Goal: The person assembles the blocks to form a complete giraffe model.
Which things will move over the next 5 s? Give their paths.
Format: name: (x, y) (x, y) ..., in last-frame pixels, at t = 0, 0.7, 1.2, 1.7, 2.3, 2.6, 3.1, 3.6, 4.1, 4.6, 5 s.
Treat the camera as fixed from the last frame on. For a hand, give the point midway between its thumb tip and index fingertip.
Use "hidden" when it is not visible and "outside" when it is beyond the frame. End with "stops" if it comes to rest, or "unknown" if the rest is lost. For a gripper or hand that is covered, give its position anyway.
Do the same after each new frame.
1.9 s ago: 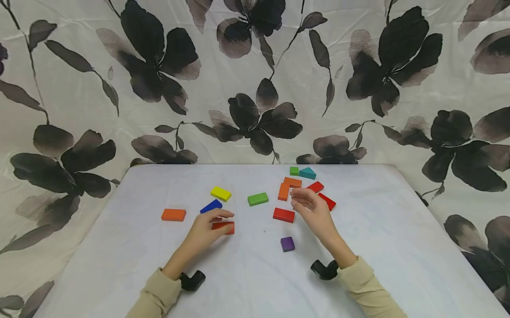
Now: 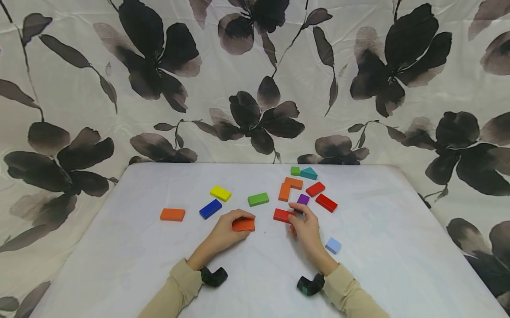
orange rectangular block: (244, 225) (248, 229) (255, 242) stops
red rectangular block: (283, 216) (280, 221) (279, 237) stops
left hand: (245, 223) (251, 228) (258, 239) (256, 237) (258, 238) (259, 238) (259, 238) (257, 227) (252, 196) (250, 199) (246, 199)
right hand: (282, 208) (271, 221) (270, 235) (268, 238) stops

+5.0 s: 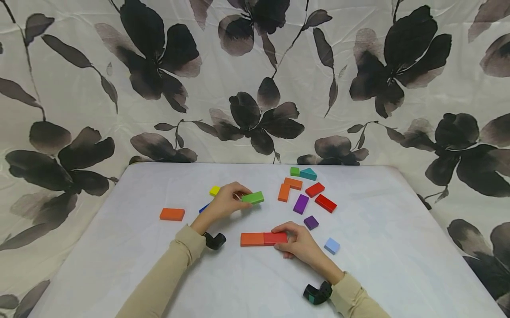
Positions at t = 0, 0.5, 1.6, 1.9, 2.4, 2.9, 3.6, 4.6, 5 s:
green rectangular block: (253, 198) (248, 227) (251, 254) stops
left hand: (245, 199) (241, 229) (247, 242) (248, 242) (250, 243) stops
right hand: (266, 237) (266, 237) (266, 237) (266, 237) (266, 237) (266, 238) (266, 237) (269, 232) (286, 199)

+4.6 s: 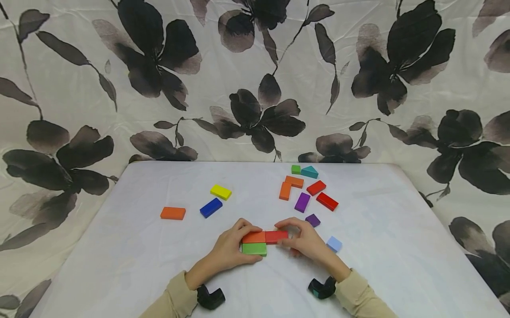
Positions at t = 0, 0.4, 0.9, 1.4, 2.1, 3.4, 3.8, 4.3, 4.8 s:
purple rectangular block: (302, 202) (302, 202) (302, 203) (302, 204) (302, 205) (280, 256) (278, 251) stops
right hand: (270, 231) (287, 197) (296, 200) (295, 202) (294, 205) (273, 255) (270, 249) (270, 241) (267, 243)

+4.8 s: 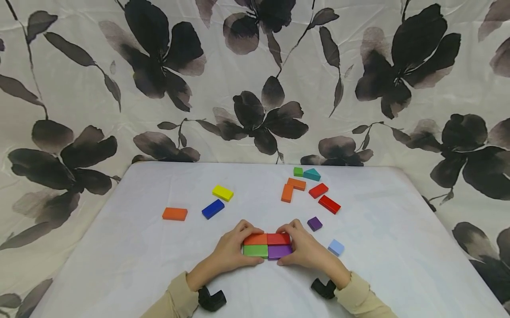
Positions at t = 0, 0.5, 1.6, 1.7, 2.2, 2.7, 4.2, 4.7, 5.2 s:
right hand: (269, 245) (268, 245) (268, 245) (268, 244) (268, 243) (268, 243) (268, 244) (272, 232) (282, 190)

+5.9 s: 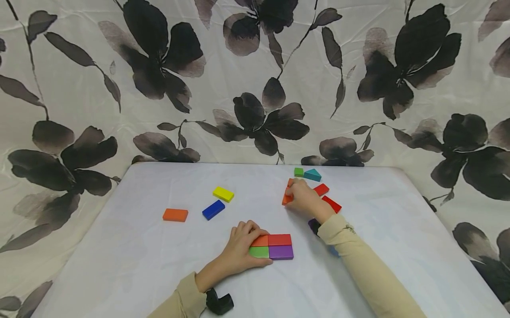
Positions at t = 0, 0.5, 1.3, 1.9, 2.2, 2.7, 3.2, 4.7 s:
orange rectangular block: (287, 196) (291, 200) (295, 216) (292, 279) (292, 279) (290, 272) stops
right hand: (279, 203) (281, 199) (285, 218) (281, 280) (281, 284) (279, 276) (278, 256) (276, 259)

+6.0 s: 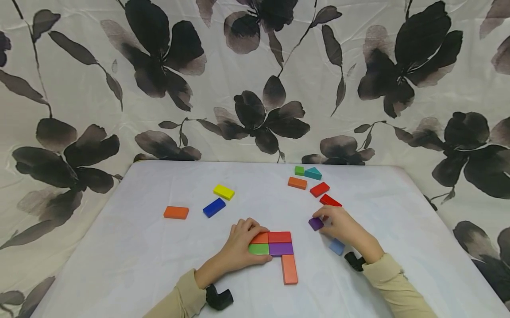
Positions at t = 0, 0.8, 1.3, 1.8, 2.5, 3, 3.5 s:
small purple square block: (316, 223) (311, 226) (302, 257) (294, 291) (292, 295) (293, 292) (292, 291)
right hand: (308, 223) (304, 228) (294, 257) (286, 291) (281, 295) (278, 294) (278, 287)

